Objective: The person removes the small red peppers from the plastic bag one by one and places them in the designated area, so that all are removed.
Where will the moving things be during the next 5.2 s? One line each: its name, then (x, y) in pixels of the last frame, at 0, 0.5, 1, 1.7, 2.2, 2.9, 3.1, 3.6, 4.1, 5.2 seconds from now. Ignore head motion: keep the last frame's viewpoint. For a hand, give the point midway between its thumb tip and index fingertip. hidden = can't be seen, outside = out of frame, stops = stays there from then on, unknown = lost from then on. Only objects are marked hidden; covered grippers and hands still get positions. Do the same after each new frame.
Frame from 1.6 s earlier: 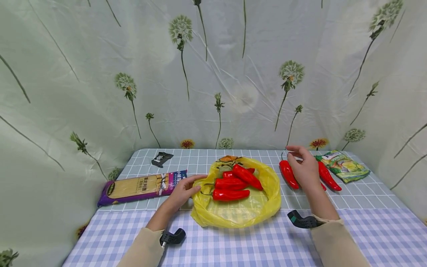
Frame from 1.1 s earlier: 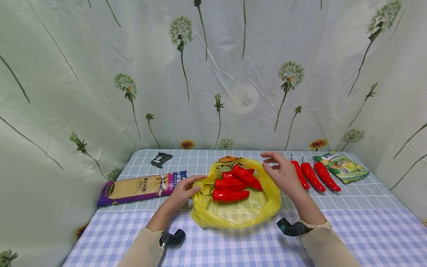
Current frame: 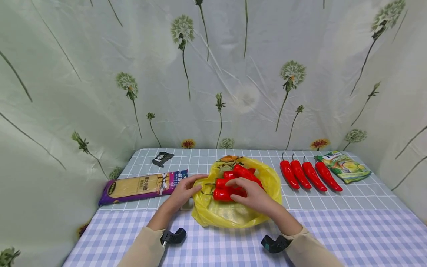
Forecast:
red pepper: (225, 195) (228, 197) (228, 200) (229, 198) (244, 182) (263, 174) (272, 175) (290, 179) (300, 188) (298, 205)
right hand: (226, 193) (225, 200) (225, 202) (225, 200) (237, 180) (257, 173) (265, 171) (283, 168) (290, 175) (290, 194)

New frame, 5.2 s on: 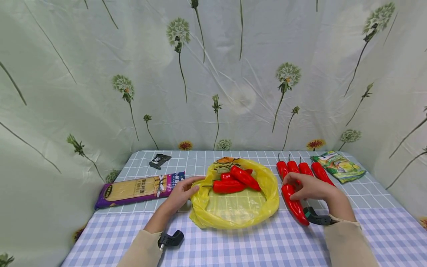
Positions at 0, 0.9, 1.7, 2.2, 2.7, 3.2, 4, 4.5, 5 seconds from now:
red pepper: (245, 177) (245, 177) (245, 177) (243, 176) (244, 179) (241, 188) (238, 195) (242, 187) (251, 184)
right hand: (286, 195) (281, 170) (257, 165) (241, 174) (237, 181) (234, 191) (232, 196) (235, 187) (241, 180)

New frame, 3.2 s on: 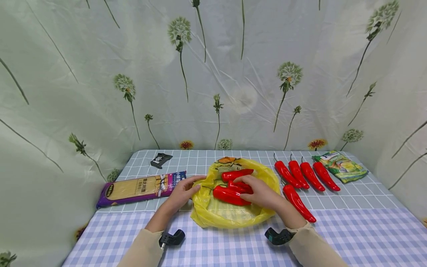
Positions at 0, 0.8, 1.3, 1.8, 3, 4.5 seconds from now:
red pepper: (242, 188) (239, 195) (244, 187) (252, 183) (298, 186) (315, 204)
right hand: (235, 191) (233, 196) (236, 187) (242, 180) (287, 173) (307, 188)

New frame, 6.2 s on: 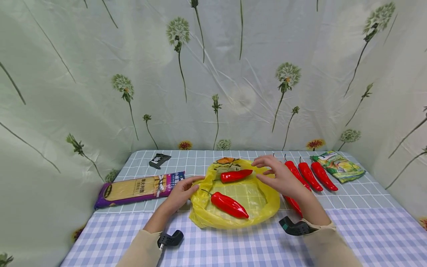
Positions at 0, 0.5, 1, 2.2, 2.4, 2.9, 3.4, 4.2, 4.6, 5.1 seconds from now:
red pepper: (229, 205) (229, 205) (228, 205) (232, 199) (237, 196) (257, 182) (282, 172) (309, 177) (321, 185) (327, 194)
right hand: (254, 173) (231, 189) (222, 202) (225, 196) (229, 191) (253, 173) (278, 161) (303, 165) (314, 175) (320, 187)

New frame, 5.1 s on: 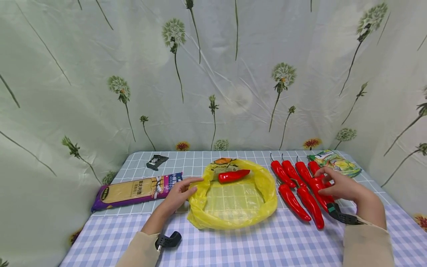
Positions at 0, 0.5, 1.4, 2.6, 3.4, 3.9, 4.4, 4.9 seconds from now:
red pepper: (324, 193) (323, 199) (325, 204) stops
red pepper: (233, 177) (233, 177) (233, 177) (233, 177) (229, 177) (229, 181) (228, 188) (229, 191)
right hand: (317, 186) (316, 190) (308, 172) (238, 175) (224, 179) (225, 184) (225, 189) (225, 191)

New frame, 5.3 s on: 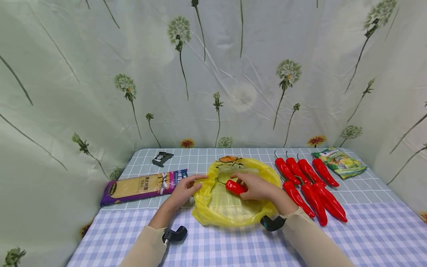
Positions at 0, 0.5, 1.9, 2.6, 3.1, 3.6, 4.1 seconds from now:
red pepper: (236, 188) (241, 180) (285, 167) (313, 167) (326, 172) (338, 187) (343, 195)
right hand: (234, 188) (236, 179) (280, 159) (306, 157) (319, 162) (329, 176) (333, 185)

